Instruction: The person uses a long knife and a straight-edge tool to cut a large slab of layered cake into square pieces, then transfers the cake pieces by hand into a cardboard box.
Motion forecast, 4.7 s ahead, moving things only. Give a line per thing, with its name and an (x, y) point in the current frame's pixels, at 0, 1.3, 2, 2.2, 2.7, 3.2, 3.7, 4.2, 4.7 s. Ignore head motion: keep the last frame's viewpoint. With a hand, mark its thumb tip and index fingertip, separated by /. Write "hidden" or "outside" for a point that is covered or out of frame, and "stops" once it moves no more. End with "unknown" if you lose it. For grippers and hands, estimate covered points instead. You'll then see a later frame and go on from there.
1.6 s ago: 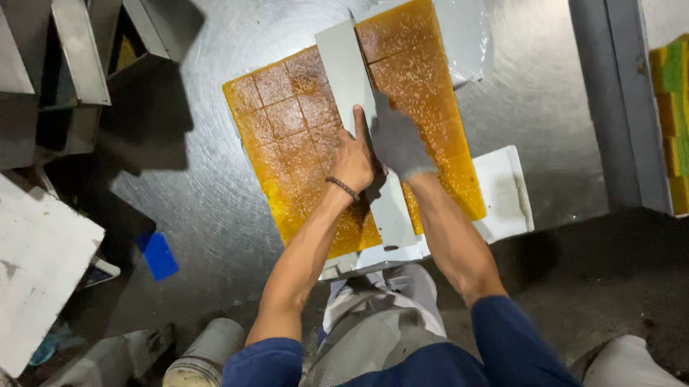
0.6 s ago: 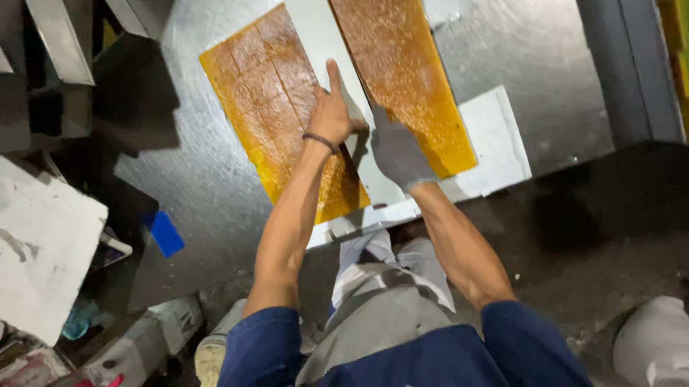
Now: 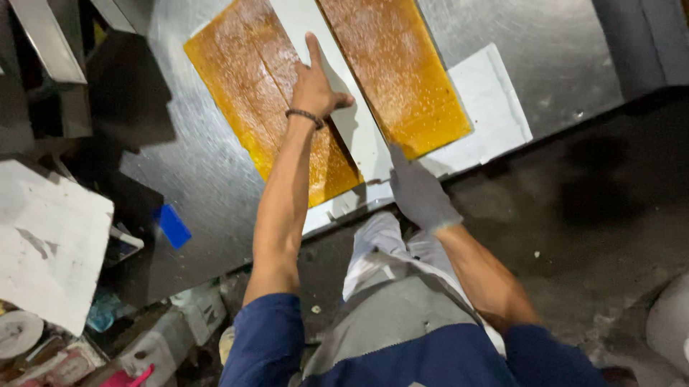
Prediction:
long knife with dark handle: (381, 131) (411, 199) (416, 148) (426, 121) (451, 107) (447, 96) (444, 97) (442, 96) (441, 92)
white straight-edge board: (332, 73) (332, 92) (336, 87) (353, 81) (364, 62) (354, 54) (362, 51) (366, 50) (390, 71)
left hand: (353, 100)/(301, 30) (336, 94)/(300, 39) (354, 81)/(297, 35) (373, 74)/(318, 34) (393, 57)/(329, 21) (389, 49)/(323, 16) (393, 46)/(330, 12) (397, 43)/(331, 6) (380, 43)/(375, 35)
right hand: (391, 166)/(393, 139) (419, 233)/(419, 202) (414, 203)/(426, 196) (400, 179)/(413, 176) (416, 162)/(426, 160) (417, 153)/(428, 155) (414, 152)/(424, 154) stops

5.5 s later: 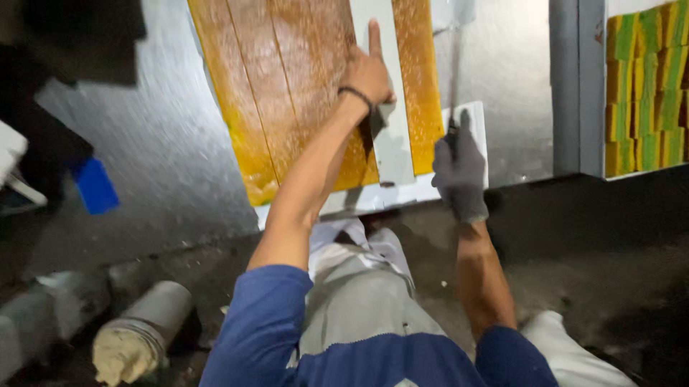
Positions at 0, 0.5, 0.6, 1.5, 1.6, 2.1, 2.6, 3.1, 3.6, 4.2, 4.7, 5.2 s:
long knife with dark handle: (453, 91) outside outside outside outside (396, 37) (404, 93) (416, 148) (416, 176) (418, 227) outside outside
white straight-edge board: (382, 75) (367, 37) (366, 30) (375, 27) (376, 29) (374, 17) (379, 45) (377, 66) (367, 78) (352, 65) (365, 18) (362, 2)
left hand: (391, 95)/(366, 20) (360, 77)/(355, 17) (359, 80)/(355, 17) (348, 82)/(348, 12) (346, 81)/(348, 13) (360, 84)/(343, 3) (357, 89)/(338, 4) (350, 86)/(331, 3) (344, 86)/(327, 8) (339, 67)/outside (351, 50)/outside (354, 57)/outside
right hand: (441, 143)/(459, 113) (382, 37)/(392, 5) (381, 37)/(391, 6) (375, 38)/(381, 24) (376, 42)/(381, 27) (379, 90)/(384, 71) (379, 139)/(384, 122) (382, 183)/(389, 161) (381, 211)/(387, 192) (395, 265)/(400, 242) (381, 33)/(390, 9) (377, 41)/(378, 36)

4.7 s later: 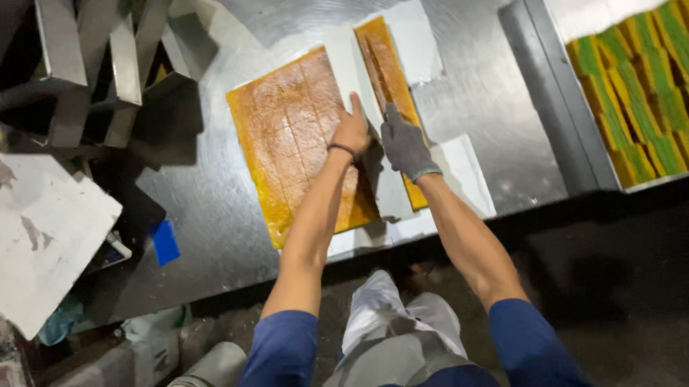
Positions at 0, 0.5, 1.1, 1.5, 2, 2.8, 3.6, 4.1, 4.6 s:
long knife with dark handle: (382, 86) (372, 95) (468, 316) (341, 279) (240, 249) stops
white straight-edge board: (366, 124) (364, 119) (372, 131) (313, 199) (254, 227) (200, 254) stops
shallow box of cake pieces: (630, 75) (630, 75) (630, 75) (630, 75) (630, 75) outside outside outside (609, 235)
left hand: (366, 134)/(349, 91) (370, 139)/(351, 96) (391, 118)/(351, 84) (325, 205)/(295, 183) (277, 228)/(254, 220) (383, 274)/(376, 263) (539, 107)/(560, 98) (502, 119)/(524, 107) (417, 190)/(406, 191)
right hand: (385, 126)/(390, 104) (384, 129)/(385, 124) (476, 345)/(484, 317) (396, 292)/(391, 272) (375, 262)/(370, 236) (597, 205)/(611, 213) (634, 257)/(626, 253) (580, 264)/(574, 260) (499, 276)/(505, 264)

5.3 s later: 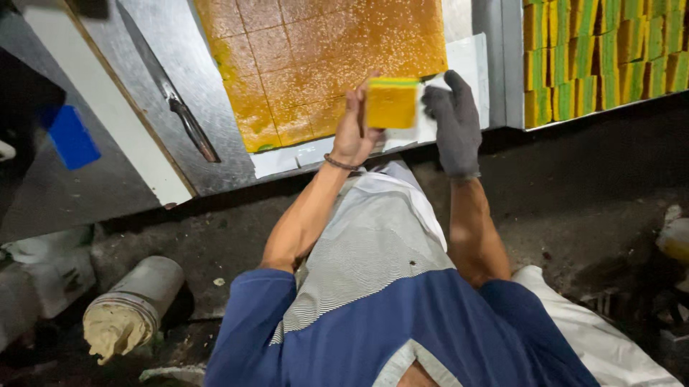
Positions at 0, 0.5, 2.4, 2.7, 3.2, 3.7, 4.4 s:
square layered cake piece: (391, 103) (348, 93) hidden hidden hidden hidden hidden
square layered cake piece: hidden hidden hidden hidden (317, 128) (271, 176) outside
square layered cake piece: hidden hidden hidden hidden (279, 141) (302, 137) outside
left hand: (350, 94)/(375, 78) (362, 124)/(332, 67) (559, 27)/outside (353, 105)/(343, 98) (285, 173)/(275, 166) (252, 200)/(242, 165) (467, 13)/outside
right hand: (437, 101)/(453, 81) (411, 115)/(438, 82) unknown

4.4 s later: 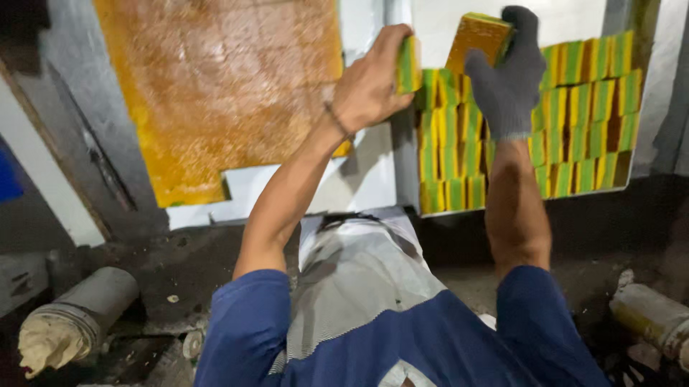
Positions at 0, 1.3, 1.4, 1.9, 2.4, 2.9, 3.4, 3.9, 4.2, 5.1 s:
square layered cake piece: (170, 190) (170, 190) (170, 190) (187, 145) (202, 146) (426, 23) (423, 28) (392, 48) hidden hidden
square layered cake piece: (206, 186) (206, 186) (206, 186) (232, 145) (337, 146) (480, 16) (447, 27) (419, 41) hidden hidden
square layered cake piece: hidden hidden hidden hidden hidden hidden hidden hidden (361, 130) (286, 126)
square layered cake piece: hidden hidden hidden hidden hidden hidden hidden hidden (323, 135) (342, 106)
left hand: (410, 99)/(404, 33) (266, 91)/(250, 66) (206, 119)/(185, 105) (203, 148)/(181, 143) (212, 145)/(181, 120) (411, 61)/outside (421, 57)/(423, 5) unknown
right hand: (476, 56)/(503, 18) (416, 122)/(414, 116) (344, 158)/(345, 144) (229, 150)/(253, 133) (348, 149)/(351, 122) (479, 27)/(493, 0) (435, 34)/(441, 3) (467, 59)/(470, 36) (381, 130)/(393, 116) (343, 107)/(373, 75)

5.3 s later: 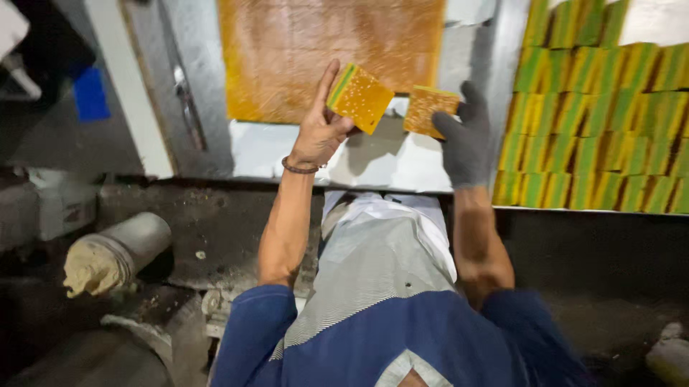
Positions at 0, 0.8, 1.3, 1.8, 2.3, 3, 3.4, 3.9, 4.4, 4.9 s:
square layered cake piece: (360, 98) (546, 24) (532, 30) (537, 38) hidden hidden hidden hidden hidden hidden
square layered cake piece: (432, 112) (645, 12) (592, 5) (593, 17) hidden hidden hidden hidden hidden hidden
square layered cake piece: hidden (301, 115) (301, 115) (301, 115) (299, 113) (295, 110) (275, 115) (561, 57) (585, 30) (595, 26)
square layered cake piece: hidden hidden hidden hidden hidden (316, 87) (329, 89) (683, 51) (636, 10) (622, 24)
left hand: (355, 124)/(338, 64) (558, 14)/outside (528, 62)/outside (549, 50)/outside (358, 60)/(348, 29) (250, 116)/(275, 95) (285, 144)/(252, 90) (541, 92)/(558, 16) (578, 66)/(594, 1) (599, 41)/outside
right hand: (439, 119)/(467, 84) (638, 24)/outside (570, 20)/outside (567, 38)/outside (473, 102)/(463, 86) (337, 92)/(356, 76) (329, 93)/(349, 78) (659, 74)/outside (619, 27)/outside (626, 31)/(643, 12)

